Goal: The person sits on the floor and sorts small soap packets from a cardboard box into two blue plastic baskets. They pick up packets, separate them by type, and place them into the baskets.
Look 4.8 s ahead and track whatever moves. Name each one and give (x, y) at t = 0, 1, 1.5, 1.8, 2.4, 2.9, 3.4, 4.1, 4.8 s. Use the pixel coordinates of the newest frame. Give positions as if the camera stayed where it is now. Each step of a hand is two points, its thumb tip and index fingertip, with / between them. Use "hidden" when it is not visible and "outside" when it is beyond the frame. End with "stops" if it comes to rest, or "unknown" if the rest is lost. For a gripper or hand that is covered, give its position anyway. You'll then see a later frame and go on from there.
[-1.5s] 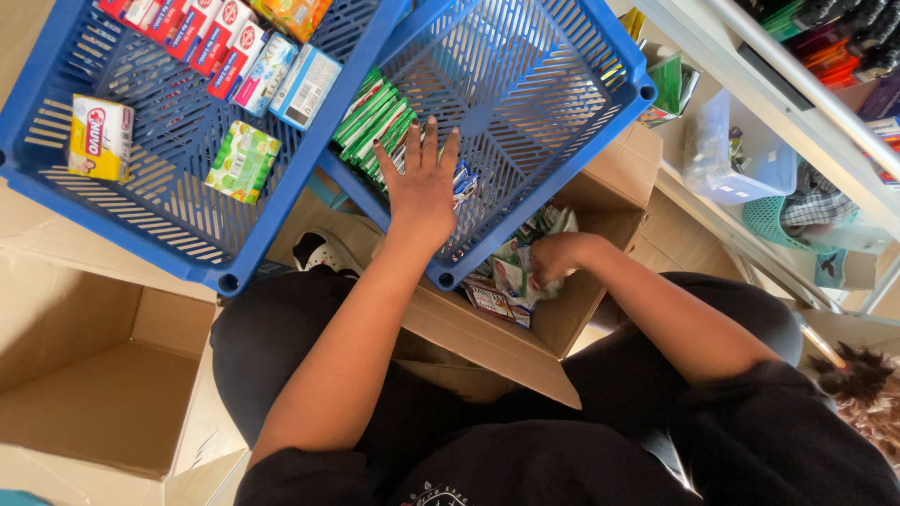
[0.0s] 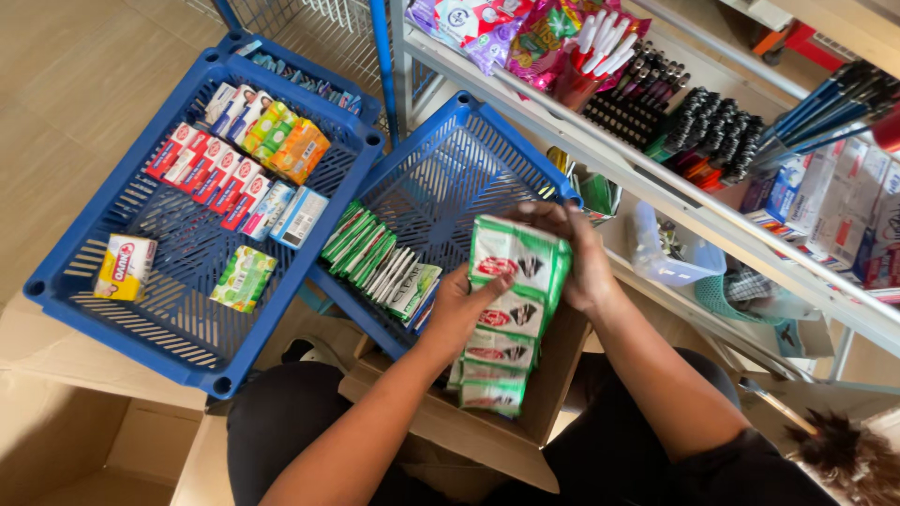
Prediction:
green and white sachet strip: (512, 288) (531, 274) (503, 275) (546, 258) (492, 267) (520, 250) (486, 275) (492, 253) (512, 218)
left hand: (506, 281)/(511, 272) (513, 294)/(522, 291) (496, 284)/(502, 281) (515, 314)/(520, 304) (472, 264)/(468, 238) (491, 284)/(485, 269) (460, 251)/(465, 232) (435, 232)/(454, 217) (473, 283)/(460, 251)
right hand: (566, 212)/(527, 216) (578, 223)/(560, 217) (523, 248)/(515, 213) (571, 208)/(565, 172) (498, 260)/(510, 208) (550, 234)/(541, 213) (494, 262)/(507, 212) (501, 261)/(520, 206) (525, 226)/(514, 213)

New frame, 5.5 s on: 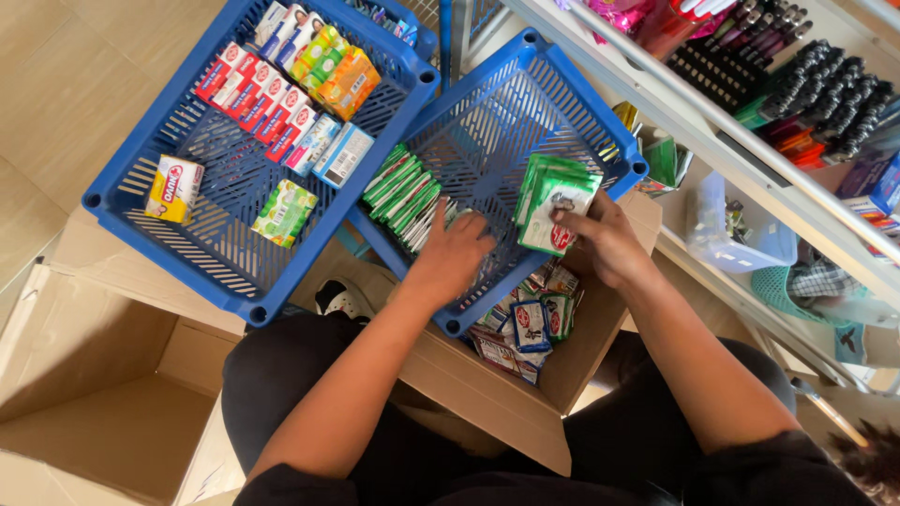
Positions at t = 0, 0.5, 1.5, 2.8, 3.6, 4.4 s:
green and white sachet strip: (557, 205) (464, 282) (464, 288) (467, 278) stops
blue and white sachet strip: (485, 277) (485, 277) (485, 277) (515, 194) (515, 210) (515, 210)
left hand: (475, 258)/(489, 244) (449, 244)/(463, 225) (440, 243)/(427, 191) (455, 282)/(455, 229) (457, 293)/(457, 228) (456, 291)/(460, 228)
right hand: (556, 215)/(558, 186) (496, 286)/(464, 262) (476, 260)/(464, 231) (536, 200)/(548, 164) (481, 273)/(492, 255) (475, 309)/(480, 299)

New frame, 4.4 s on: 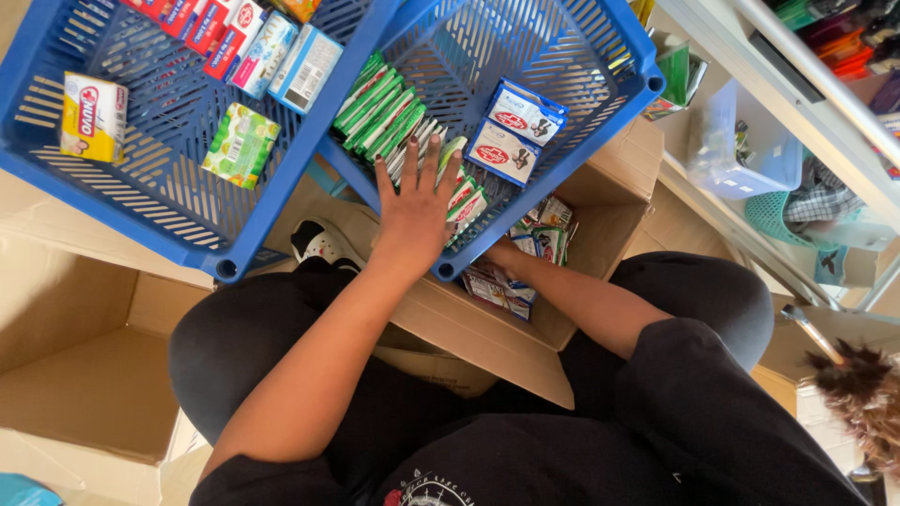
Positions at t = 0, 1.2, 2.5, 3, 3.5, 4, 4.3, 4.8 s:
green and white sachet strip: hidden (552, 215) (585, 189) (570, 163) (486, 222) (498, 214) stops
left hand: (451, 226)/(455, 152) (504, 175)/(504, 134) (556, 179)/(530, 132) (469, 214)/(472, 215) (460, 194)/(452, 184) (452, 207)/(453, 210) (451, 211)/(453, 210) (458, 199)/(459, 195)
right hand: (466, 243)/(471, 233) (608, 205)/(598, 194) (594, 189)/(577, 174) (568, 187)/(568, 155) (520, 219)/(479, 206) (524, 228)/(498, 176) (523, 222)/(506, 178) (523, 223)/(507, 179)

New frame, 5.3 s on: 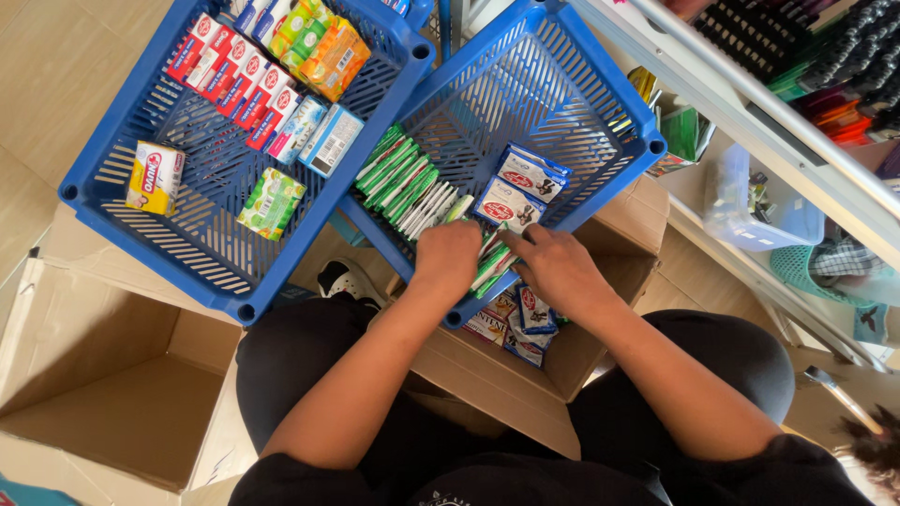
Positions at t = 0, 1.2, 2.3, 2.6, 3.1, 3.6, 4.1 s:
blue and white sachet strip: (522, 190) (522, 190) (524, 200) (534, 206) (519, 189) (525, 186) (517, 214)
left hand: (464, 246)/(467, 242) (459, 225)/(463, 210) (516, 222)/(508, 178) (511, 216)/(506, 194) (500, 210)/(510, 204) (525, 237)/(506, 191) (521, 226)/(517, 216)
right hand: (523, 270)/(504, 235) (521, 240)/(519, 204) (551, 215)/(549, 188) (546, 212)/(550, 188) (550, 206)/(550, 165) (536, 219)/(536, 192) (524, 232)/(518, 211)

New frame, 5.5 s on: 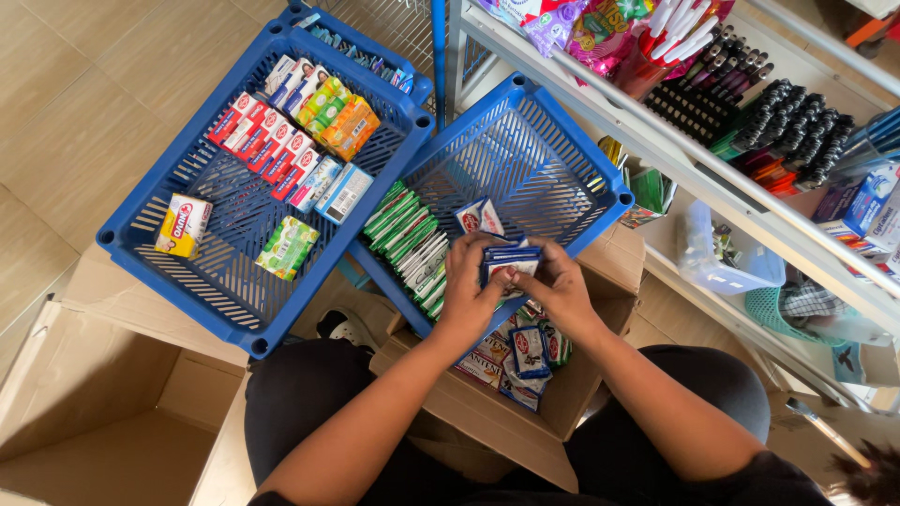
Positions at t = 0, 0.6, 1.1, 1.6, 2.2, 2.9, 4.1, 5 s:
blue and white sachet strip: (508, 259) (508, 257) (516, 254) (526, 258) (466, 180) (453, 172) (446, 165) (456, 169)
left hand: (509, 269)/(491, 237) (514, 273)/(498, 245) (520, 276)/(502, 245) (524, 276)/(510, 246) (457, 202)/(446, 175) (436, 173)/(438, 148) (436, 183)/(426, 145) (444, 177)/(436, 148)
right hand: (514, 273)/(517, 242) (512, 278)/(516, 240) (522, 276)/(542, 233) (532, 264)/(537, 234) (565, 247)/(578, 203) (594, 237)/(612, 193) (583, 239)/(594, 199) (582, 242)/(596, 199)

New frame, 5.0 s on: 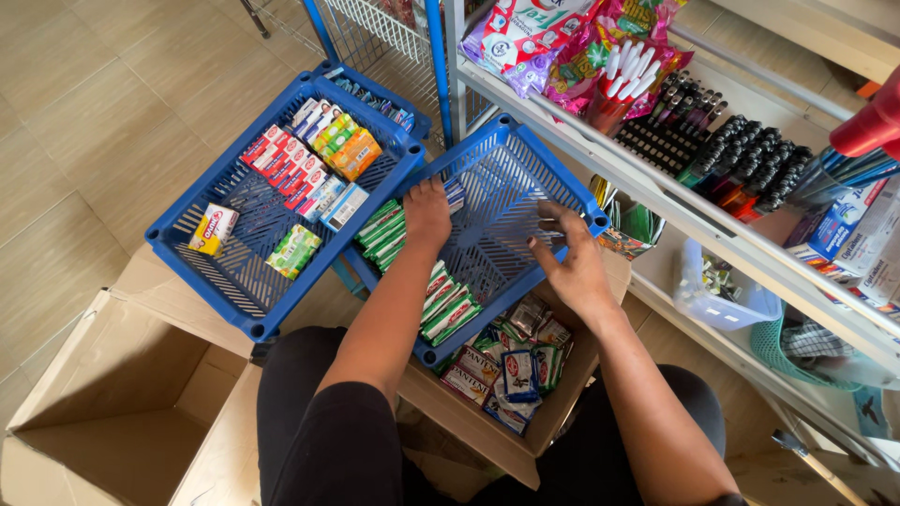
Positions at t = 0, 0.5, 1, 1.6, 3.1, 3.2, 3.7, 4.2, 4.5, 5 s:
blue and white sachet strip: (450, 195) (451, 192) (447, 195) (453, 198) (423, 197) stops
blue and white sachet strip: (520, 374) (520, 374) (520, 374) (520, 374) (537, 335) (534, 287) (496, 258) (515, 237) (507, 258) (493, 244)
left hand: (440, 202)/(434, 178) (437, 191)/(437, 166) (442, 211)/(437, 167) (452, 235)/(442, 175) (470, 244)/(462, 261) (478, 246)/(475, 288) (459, 216)/(501, 234) (482, 249)/(479, 244) (481, 274)/(472, 271) (471, 246)/(460, 227)
right hand: (532, 240)/(543, 204) (527, 246)/(535, 206) (526, 256)/(531, 216) (520, 261)/(522, 224) (552, 332)/(543, 312) (562, 280)/(556, 257) (494, 278)/(498, 212) (526, 254)/(524, 218) (525, 267)/(505, 243) (510, 253)/(493, 228)

